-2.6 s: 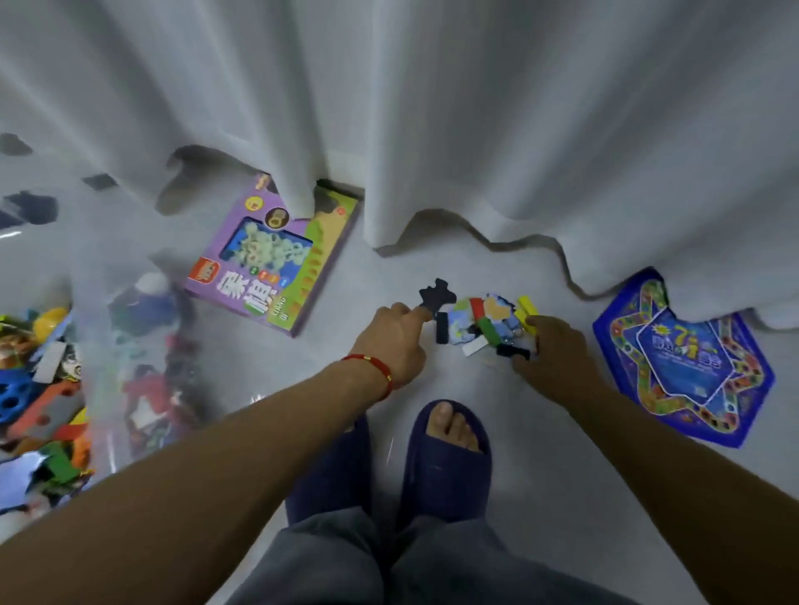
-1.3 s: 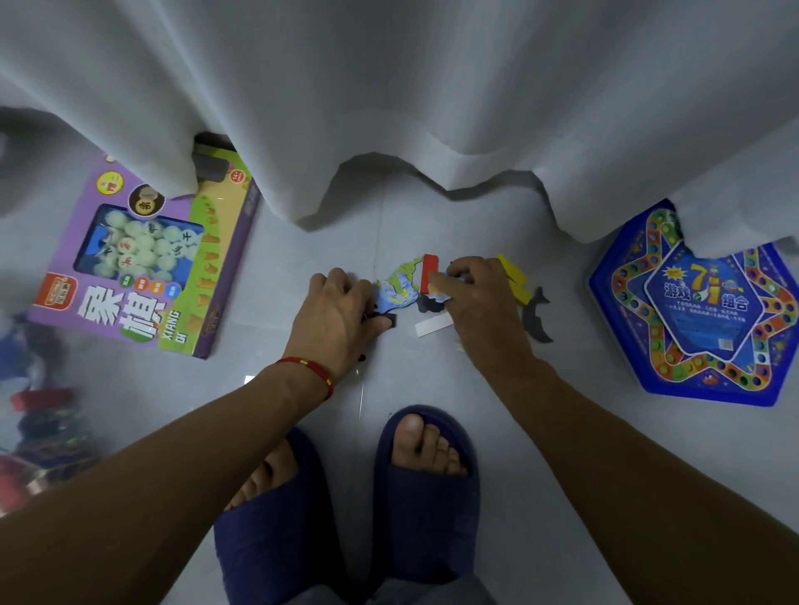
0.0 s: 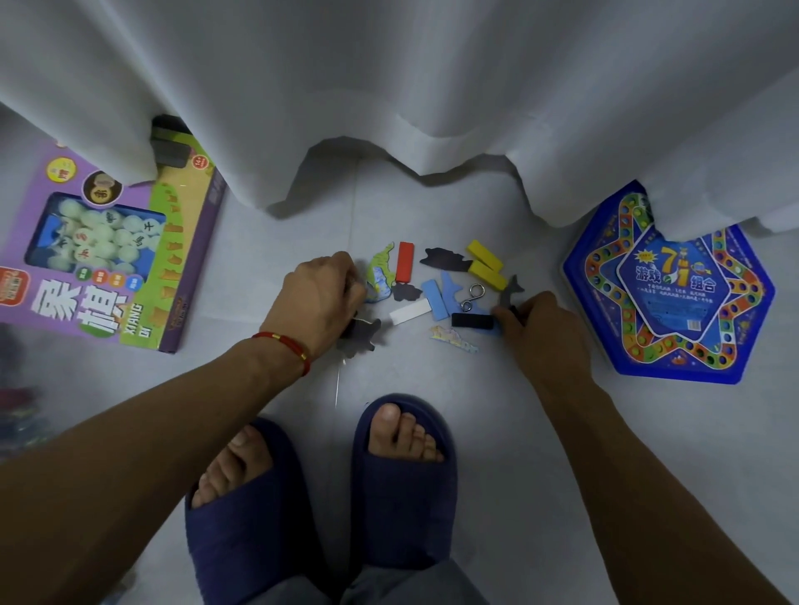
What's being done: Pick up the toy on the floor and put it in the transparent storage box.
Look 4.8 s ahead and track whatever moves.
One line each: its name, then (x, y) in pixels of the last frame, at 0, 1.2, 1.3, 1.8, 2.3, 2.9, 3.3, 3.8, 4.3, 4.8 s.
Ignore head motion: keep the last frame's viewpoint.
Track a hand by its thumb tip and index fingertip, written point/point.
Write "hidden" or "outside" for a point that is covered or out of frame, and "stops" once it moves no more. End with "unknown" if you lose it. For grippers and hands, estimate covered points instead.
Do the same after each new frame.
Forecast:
bunch of red, green and white toy pieces: (399, 266) (399, 266) (399, 266) (399, 266) (399, 266) (384, 267) (369, 277) (357, 275) (391, 276) (404, 301)
bunch of yellow, black and blue toy pieces: (486, 266) (486, 266) (486, 266) (486, 266) (486, 266) (486, 259) (458, 255) (436, 247) (529, 248) (477, 313)

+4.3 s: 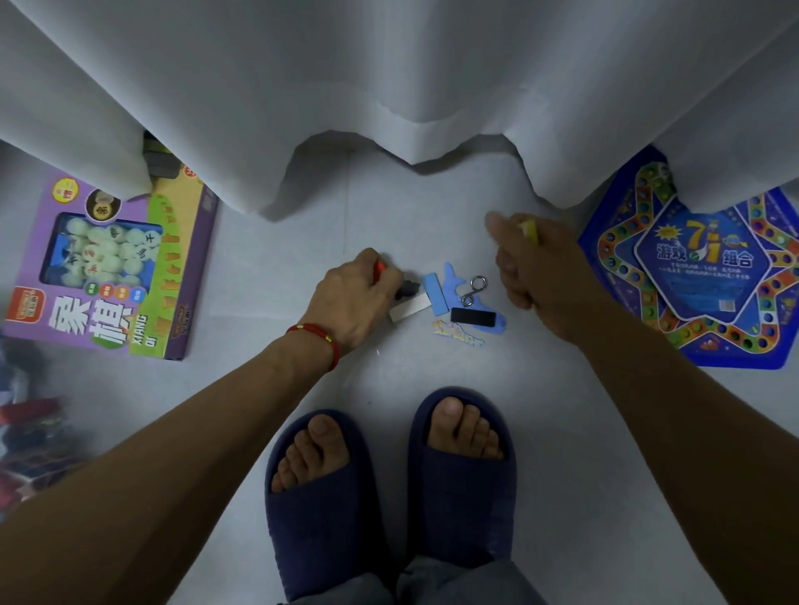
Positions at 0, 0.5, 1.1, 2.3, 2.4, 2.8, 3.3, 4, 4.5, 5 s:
bunch of red, green and white toy pieces: (385, 273) (402, 297) (389, 283) hidden hidden hidden hidden hidden hidden hidden
bunch of yellow, black and blue toy pieces: (529, 233) (482, 305) (479, 310) hidden hidden hidden hidden hidden hidden hidden
light blue toy block: (436, 294) (436, 294) (436, 294) (436, 294) (436, 294) (436, 294) (436, 294) (355, 322) hidden hidden
left hand: (397, 266)/(383, 279) (412, 311)/(392, 283) (396, 283)/(395, 267) unknown
right hand: (492, 219)/(512, 253) (465, 312)/(475, 289) (465, 318)/(475, 298) unknown

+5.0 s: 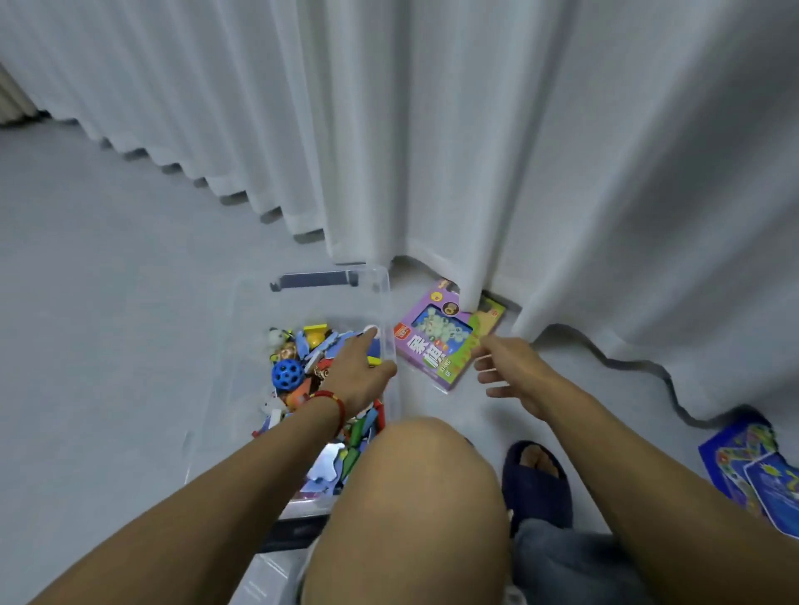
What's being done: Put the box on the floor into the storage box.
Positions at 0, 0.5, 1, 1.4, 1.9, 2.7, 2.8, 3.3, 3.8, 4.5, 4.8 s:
purple chess game box: (446, 332) (446, 332) (452, 331) (462, 298) (289, 342) (320, 401) (324, 408) (339, 437) stops
blue hexagonal board game box: (757, 472) (757, 472) (757, 472) (757, 472) (757, 472) (757, 472) (757, 472) (757, 472) (725, 464) (338, 294) (299, 379)
left hand: (394, 364)/(383, 331) (415, 355)/(409, 311) (420, 353)/(407, 312) (458, 310)/(424, 307) (286, 385)/(283, 374) (757, 338)/(750, 330) outside/(797, 356) (724, 403)/(746, 369) (697, 375)/(680, 358) (286, 343)/(285, 339) (275, 430)/(251, 431)
right hand: (482, 343)/(474, 357) (433, 384)/(447, 338) (448, 380)/(461, 341) (476, 349)/(486, 311) (360, 353)/(350, 297) (707, 440)/(702, 437) (749, 472)/(746, 479) unknown

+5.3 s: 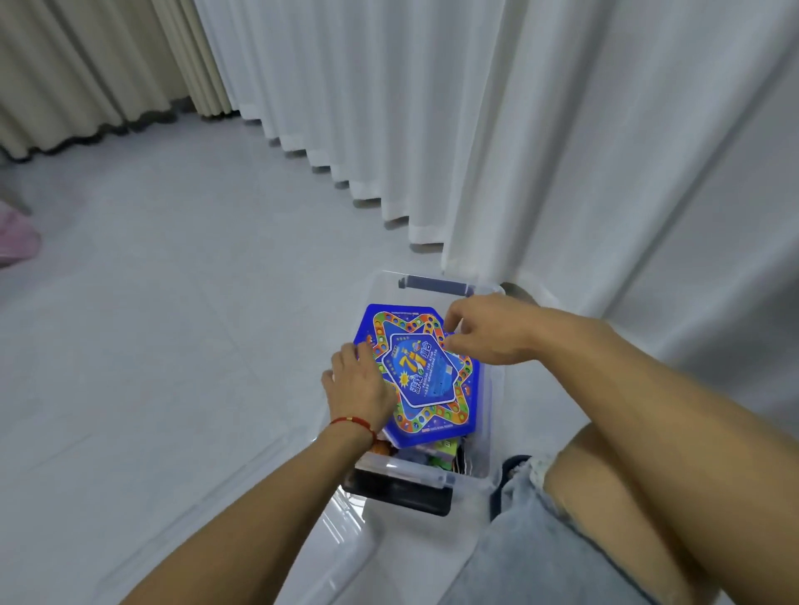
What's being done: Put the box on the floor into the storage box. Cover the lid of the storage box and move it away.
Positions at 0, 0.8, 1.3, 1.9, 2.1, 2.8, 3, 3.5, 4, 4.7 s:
transparent storage box: (418, 389) (418, 389) (418, 389) (418, 389) (418, 389) (418, 389) (418, 389) (418, 389) (472, 372) (481, 369)
clear lid with black handle: (268, 543) (268, 543) (268, 543) (168, 522) (125, 417) (418, 369) (418, 369) (423, 366) (483, 348) (491, 347)
left hand: (395, 378)/(365, 347) (269, 501)/(269, 481) (242, 552)/(245, 530) (180, 517)/(191, 488) (162, 412)/(167, 387) (418, 339)/(406, 326) (419, 349)/(406, 334) (432, 352)/(420, 323) (463, 346)/(491, 320) (405, 343)/(358, 369)
right hand: (440, 341)/(447, 330) (338, 441)/(332, 419) (350, 448)/(349, 427) (358, 438)/(355, 422) (350, 417)/(348, 402) (504, 368)/(513, 350) (489, 398)/(506, 368) (529, 320)/(541, 325) (556, 314)/(577, 297) (578, 327)/(583, 330)

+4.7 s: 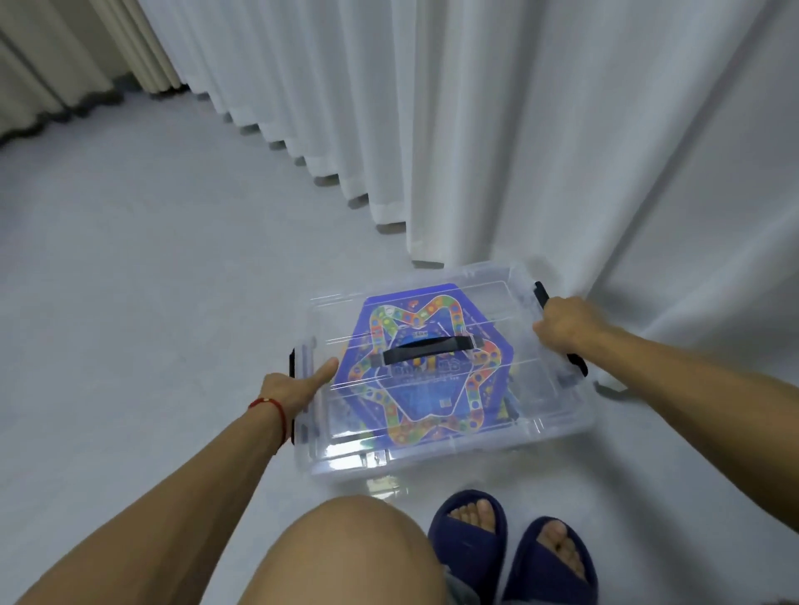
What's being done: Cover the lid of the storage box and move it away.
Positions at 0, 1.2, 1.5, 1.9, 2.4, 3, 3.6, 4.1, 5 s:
blue hexagonal board game box: (422, 364) (431, 317) (411, 277) outside hidden outside outside outside outside
transparent storage box: (439, 377) (443, 346) (426, 324) outside outside outside outside outside outside
clear lid with black handle: (434, 362) (437, 313) (416, 270) hidden hidden outside outside outside outside
left hand: (339, 358)/(295, 387) (331, 317)/(321, 330) (295, 267)/(286, 287) outside unknown
right hand: (550, 323)/(556, 325) (545, 307)/(563, 300) (543, 261)/(559, 253) outside outside outside outside outside outside

